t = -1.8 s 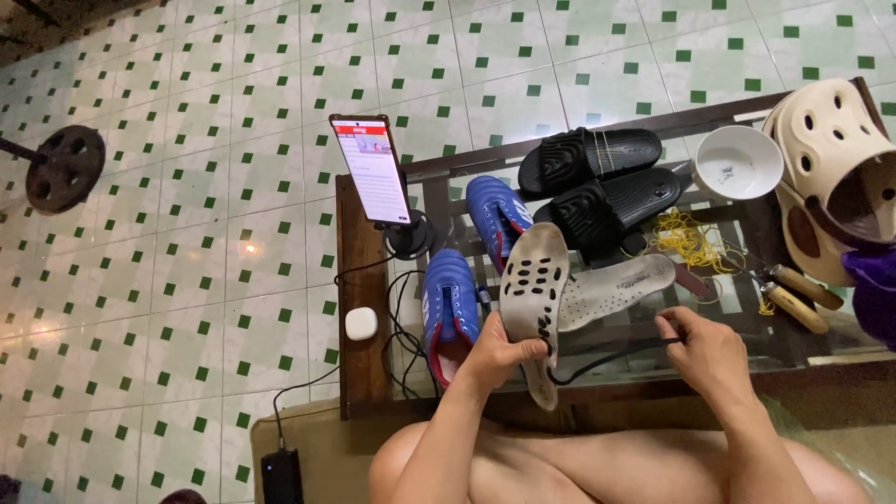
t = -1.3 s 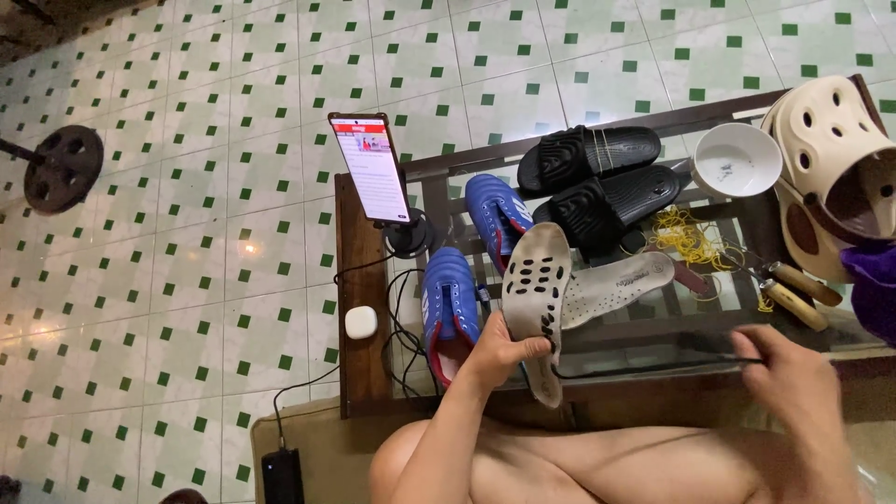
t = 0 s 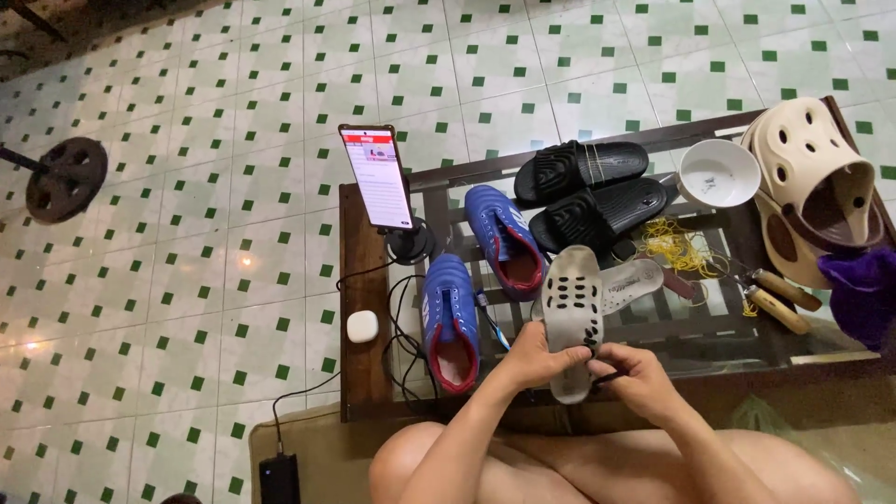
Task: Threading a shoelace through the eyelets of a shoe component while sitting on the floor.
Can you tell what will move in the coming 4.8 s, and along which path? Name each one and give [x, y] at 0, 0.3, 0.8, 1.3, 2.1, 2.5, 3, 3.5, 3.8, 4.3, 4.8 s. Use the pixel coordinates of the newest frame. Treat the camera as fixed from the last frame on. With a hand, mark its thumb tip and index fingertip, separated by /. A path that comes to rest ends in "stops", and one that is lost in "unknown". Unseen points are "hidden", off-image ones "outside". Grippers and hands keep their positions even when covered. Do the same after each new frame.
grey insole with black lacing: [571, 319] [592, 315] [593, 317] [591, 316] [589, 318] [589, 318] [587, 319] [586, 319] [585, 319] [580, 319] [581, 309]
black shoelace: [605, 374] [627, 364] [627, 361] [626, 359] [623, 361] [622, 362] [620, 362] [621, 363] [618, 364] stops
left hand: [579, 354]/[581, 337] [546, 311]/[544, 288] [429, 220]/[374, 209] [427, 218]/[384, 198] [426, 218]/[386, 194] [426, 219]/[385, 192] [428, 219]/[375, 193] [418, 227]/[361, 213] [494, 289]/[489, 273] [576, 334]/[570, 317] [586, 334]/[584, 321]
right hand: [597, 368]/[585, 360] [616, 347]/[609, 350] [616, 344]/[608, 346] [615, 344]/[607, 347] [610, 346]/[604, 350] [609, 347]/[602, 349] [608, 348]/[600, 350] [608, 348]/[599, 349] [607, 350]/[598, 350] [606, 355]/[596, 344] [601, 360]/[591, 349]

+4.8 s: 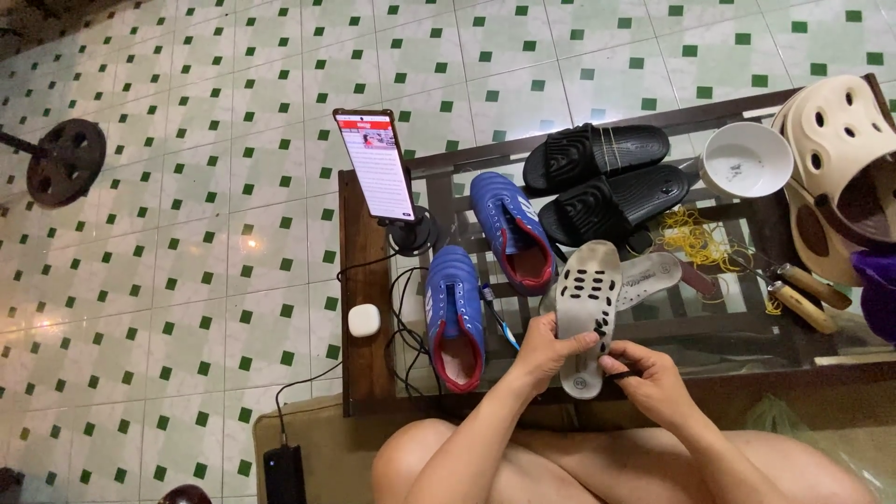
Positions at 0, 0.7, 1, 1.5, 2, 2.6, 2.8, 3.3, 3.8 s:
black shoelace: [620, 374] [613, 376] [610, 376] [605, 370] stops
right hand: [606, 367]/[596, 354] [604, 367]/[597, 359] [606, 369]/[596, 358] [619, 377]/[598, 358] stops

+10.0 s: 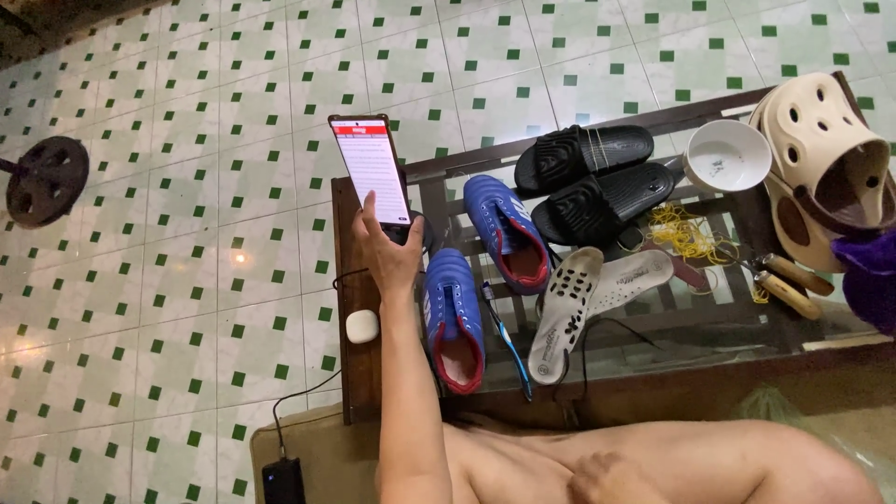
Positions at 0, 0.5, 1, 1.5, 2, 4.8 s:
grey insole with black lacing: [563, 315] [563, 315] [563, 315] [563, 315] [563, 315] [579, 297]
left hand: [420, 218]/[372, 192] [419, 223]/[375, 200] [419, 225]/[371, 191] [421, 224]/[360, 197] [424, 223]/[353, 202] [579, 323]/[559, 297]

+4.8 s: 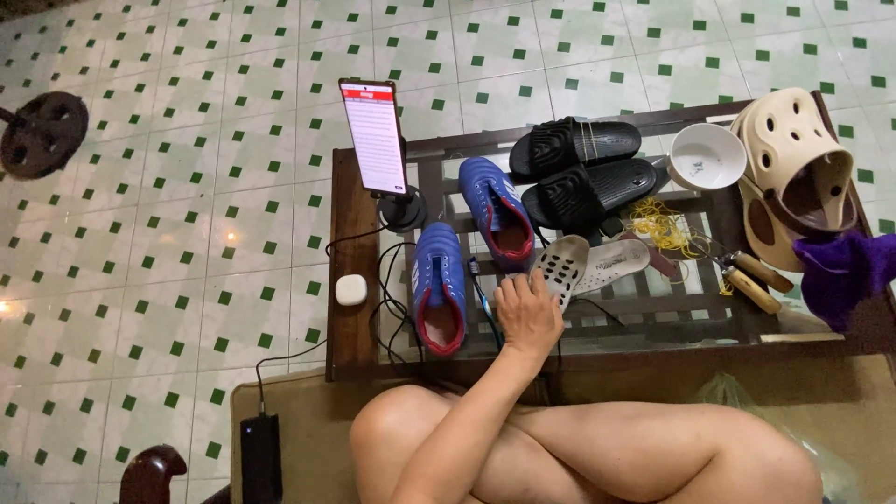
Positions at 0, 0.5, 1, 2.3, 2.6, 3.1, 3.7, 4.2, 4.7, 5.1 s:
grey insole with black lacing: [559, 277] [562, 289] [558, 302] [613, 314] [612, 315] [611, 316] [609, 314] [603, 317] stops
black shoelace: [589, 304] [592, 301] [595, 301] [565, 333] [564, 332] [563, 331] [563, 326] [560, 290] [569, 290] [569, 291]
left hand: [555, 295]/[538, 268] [563, 293]/[563, 275] [548, 274]/[550, 278] [420, 181]/[364, 165] [419, 181]/[373, 166] [416, 179]/[367, 151] [414, 182]/[373, 168] [424, 187]/[383, 165] [434, 188]/[398, 164] [435, 190]/[399, 165]

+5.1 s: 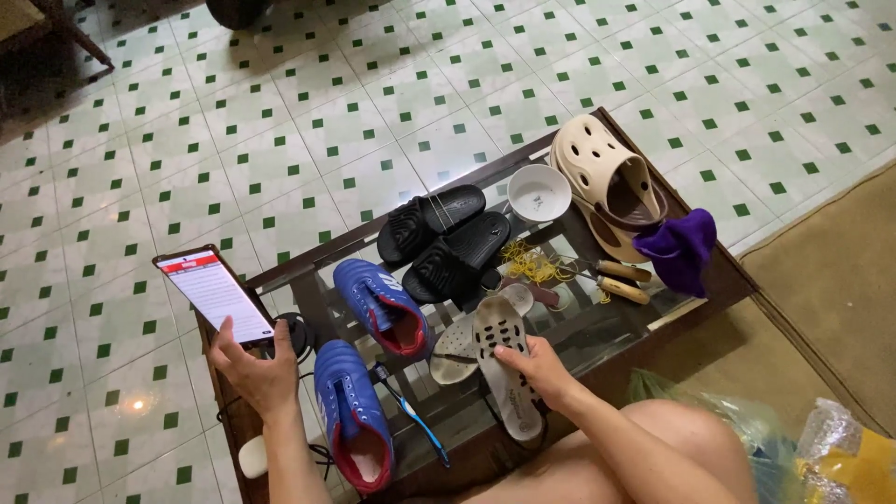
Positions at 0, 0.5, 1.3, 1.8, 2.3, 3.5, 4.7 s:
grey insole with black lacing: [505, 365] [506, 369] [508, 369] [510, 369] [508, 384] [388, 395] [525, 415]
black shoelace: [462, 360] [461, 360] [462, 360] [462, 360] [458, 358] [465, 363] [552, 441]
left hand: [284, 323]/[230, 317] [286, 322]/[233, 317] [289, 322]/[228, 317] [276, 343]/[226, 340] [493, 380]/[492, 373] [369, 385]/[368, 364] [501, 406]/[494, 408]
right hand: [500, 353]/[502, 362] [501, 353]/[504, 362] [501, 356]/[503, 365] [502, 357]/[500, 363] [501, 372]/[503, 376] [580, 292]/[567, 300] [596, 278]/[579, 287]

